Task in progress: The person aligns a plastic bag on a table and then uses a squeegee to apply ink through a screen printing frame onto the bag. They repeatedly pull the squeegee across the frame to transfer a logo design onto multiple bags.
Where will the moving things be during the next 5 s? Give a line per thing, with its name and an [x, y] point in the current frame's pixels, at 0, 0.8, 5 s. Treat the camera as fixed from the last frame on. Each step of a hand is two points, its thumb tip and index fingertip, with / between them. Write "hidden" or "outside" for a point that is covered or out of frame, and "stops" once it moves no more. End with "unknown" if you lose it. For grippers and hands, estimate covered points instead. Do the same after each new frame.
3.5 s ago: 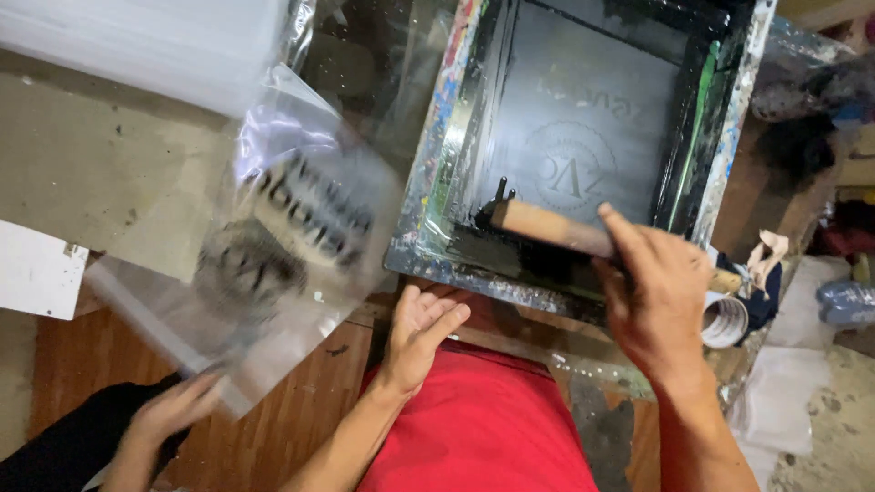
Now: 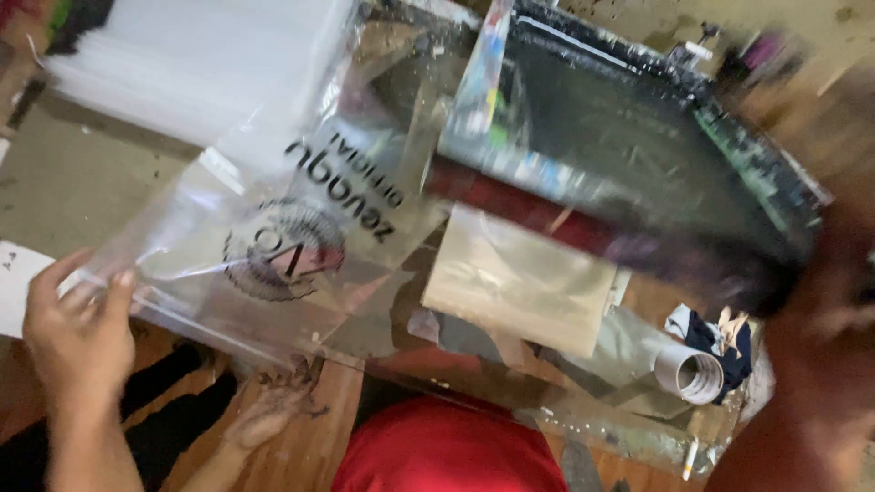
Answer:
wooden squeegee: [807, 130] [616, 113] [719, 210]
paint-stained screen printing frame: [629, 150] [564, 193] [592, 184]
clear plastic bag: [287, 225] [108, 357] hidden
clear plastic bag: [520, 280] hidden [276, 240]
left hand: [139, 273]/[115, 254] [461, 352]/[432, 350] [162, 281]/[83, 279]
right hand: [826, 228]/[833, 212] [611, 137]/[610, 101] [748, 266]/[749, 259]

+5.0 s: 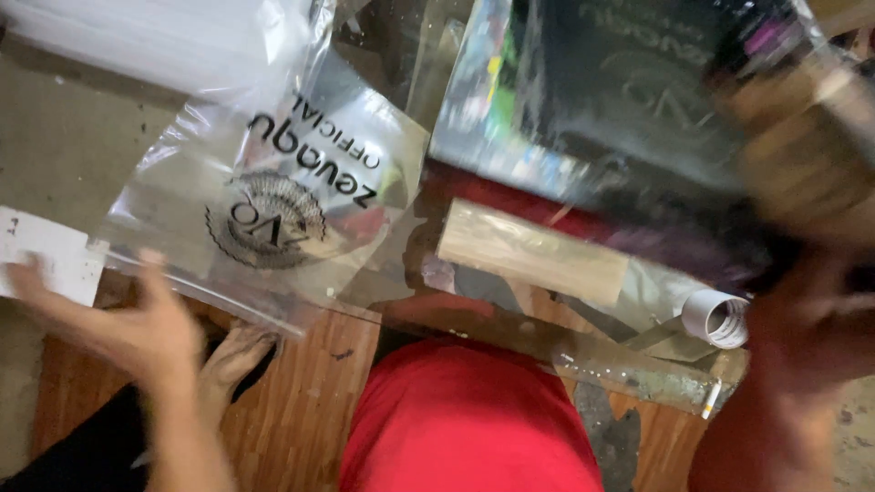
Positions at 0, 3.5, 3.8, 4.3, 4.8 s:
wooden squeegee: [800, 144] hidden [665, 230] outside [606, 154]
paint-stained screen printing frame: [636, 116] hidden [628, 87] [588, 129] [591, 134]
clear plastic bag: [533, 253] [263, 160] [279, 192] hidden hidden
left hand: [158, 247]/[70, 250] [117, 217]/[64, 215] [484, 332]/[442, 284] [473, 303]/[442, 303] [473, 302]/[438, 305]

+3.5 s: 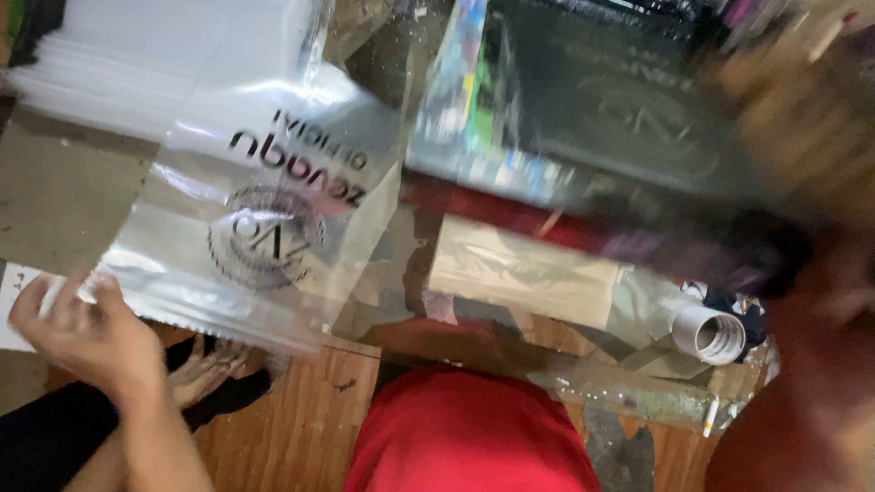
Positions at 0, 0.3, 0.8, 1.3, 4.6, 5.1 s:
wooden squeegee: hidden [630, 268] [622, 23] [582, 188] hidden hidden
paint-stained screen printing frame: hidden [586, 141] [565, 164] [569, 167] hidden hidden
clear plastic bag: [260, 212] [275, 243] hidden hidden hidden hidden
clear plastic bag: [522, 273] hidden hidden hidden [544, 191] [498, 201]
left hand: [123, 276]/[75, 278] [476, 367]/[434, 320] [467, 336]/[437, 336] [467, 334]/[433, 339] [462, 266]/[456, 254] [372, 249]/[377, 218]

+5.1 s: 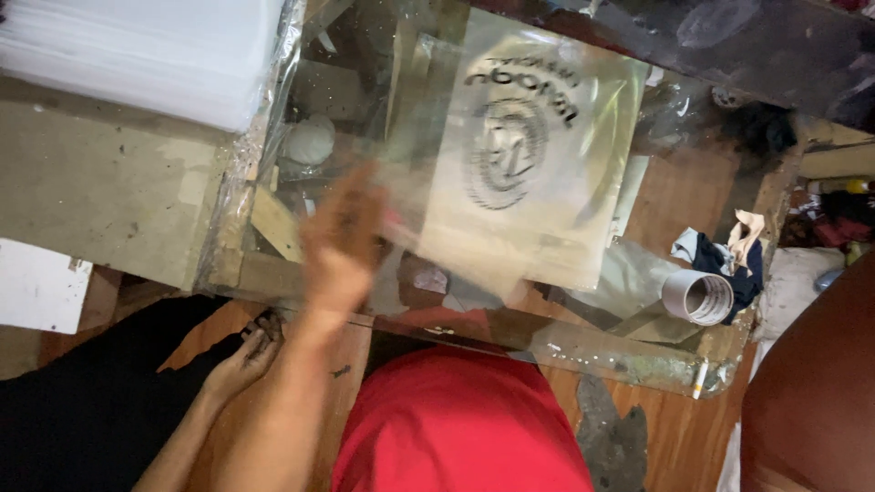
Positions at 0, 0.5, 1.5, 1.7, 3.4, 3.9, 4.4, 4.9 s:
wooden squeegee: hidden [732, 80] [564, 172] [577, 98] hidden hidden [716, 98] [576, 222]
paint-stained screen printing frame: hidden [611, 83] [560, 128] [557, 126] hidden hidden [601, 89] [555, 136]
clear plastic bag: [499, 157] [268, 141] [161, 359] [161, 359] hidden hidden hidden hidden
clear plastic bag: [547, 184] [547, 184] hidden hidden [544, 139] [486, 146] [290, 157] [297, 173]
left hand: [373, 200]/[378, 169] [190, 249]/[109, 236] [455, 291]/[436, 279] [458, 278]/[443, 267] [460, 211]/[456, 209] [374, 189]/[361, 178] [241, 258]/[152, 248] [460, 299]/[426, 299]

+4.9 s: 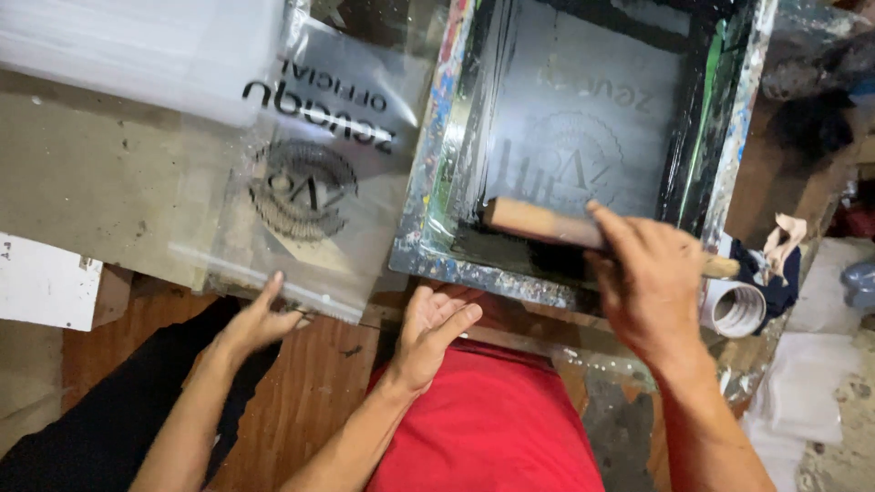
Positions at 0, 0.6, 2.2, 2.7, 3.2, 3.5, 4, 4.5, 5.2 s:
wooden squeegee: [602, 238] [596, 137] hidden hidden hidden [809, 181] [651, 125] [628, 2] [569, 224]
paint-stained screen printing frame: [581, 137] [578, 130] hidden hidden hidden [637, 78] [583, 106] [571, 124] [567, 118]
clear plastic bag: [301, 171] [131, 375] hidden hidden hidden hidden hidden hidden hidden
clear plastic bag: hidden hidden [555, 147] [554, 144] [285, 151] [242, 165] [234, 214] [79, 361] hidden
left hand: [471, 309]/[436, 307] [470, 299]/[453, 277] [447, 225]/[444, 221] [454, 230]/[448, 224] [138, 198]/[84, 171] [127, 259]/[51, 261] [460, 318]/[430, 301] [457, 306]/[423, 297] [453, 265]/[432, 259]
right hand: [592, 249]/[596, 202] [581, 168]/[579, 111] unknown

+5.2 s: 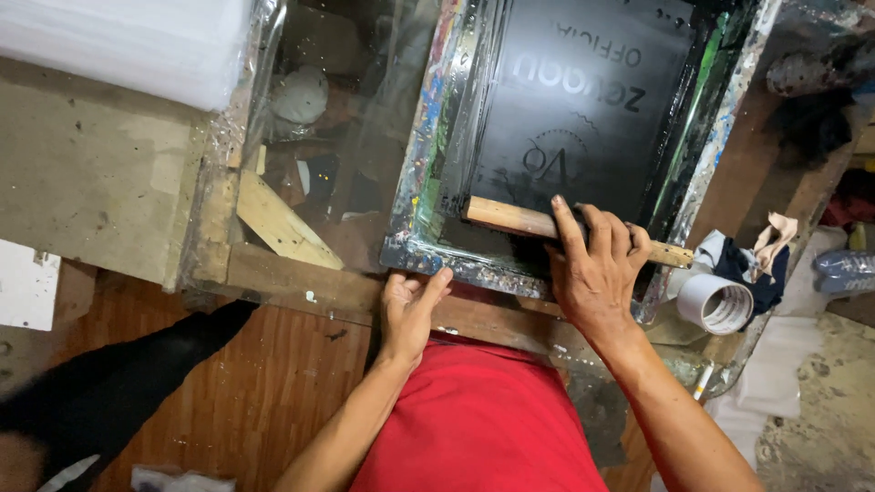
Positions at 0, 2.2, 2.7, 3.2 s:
paint-stained screen printing frame: [574, 116] outside hidden hidden
clear plastic bag: hidden [569, 136] [483, 153] [234, 164]
left hand: [450, 270]/[427, 260] [474, 236]/[456, 223] [352, 186]/[335, 159] [157, 264]/[37, 278]
right hand: [552, 245]/[557, 199] [790, 180]/[820, 156] unknown

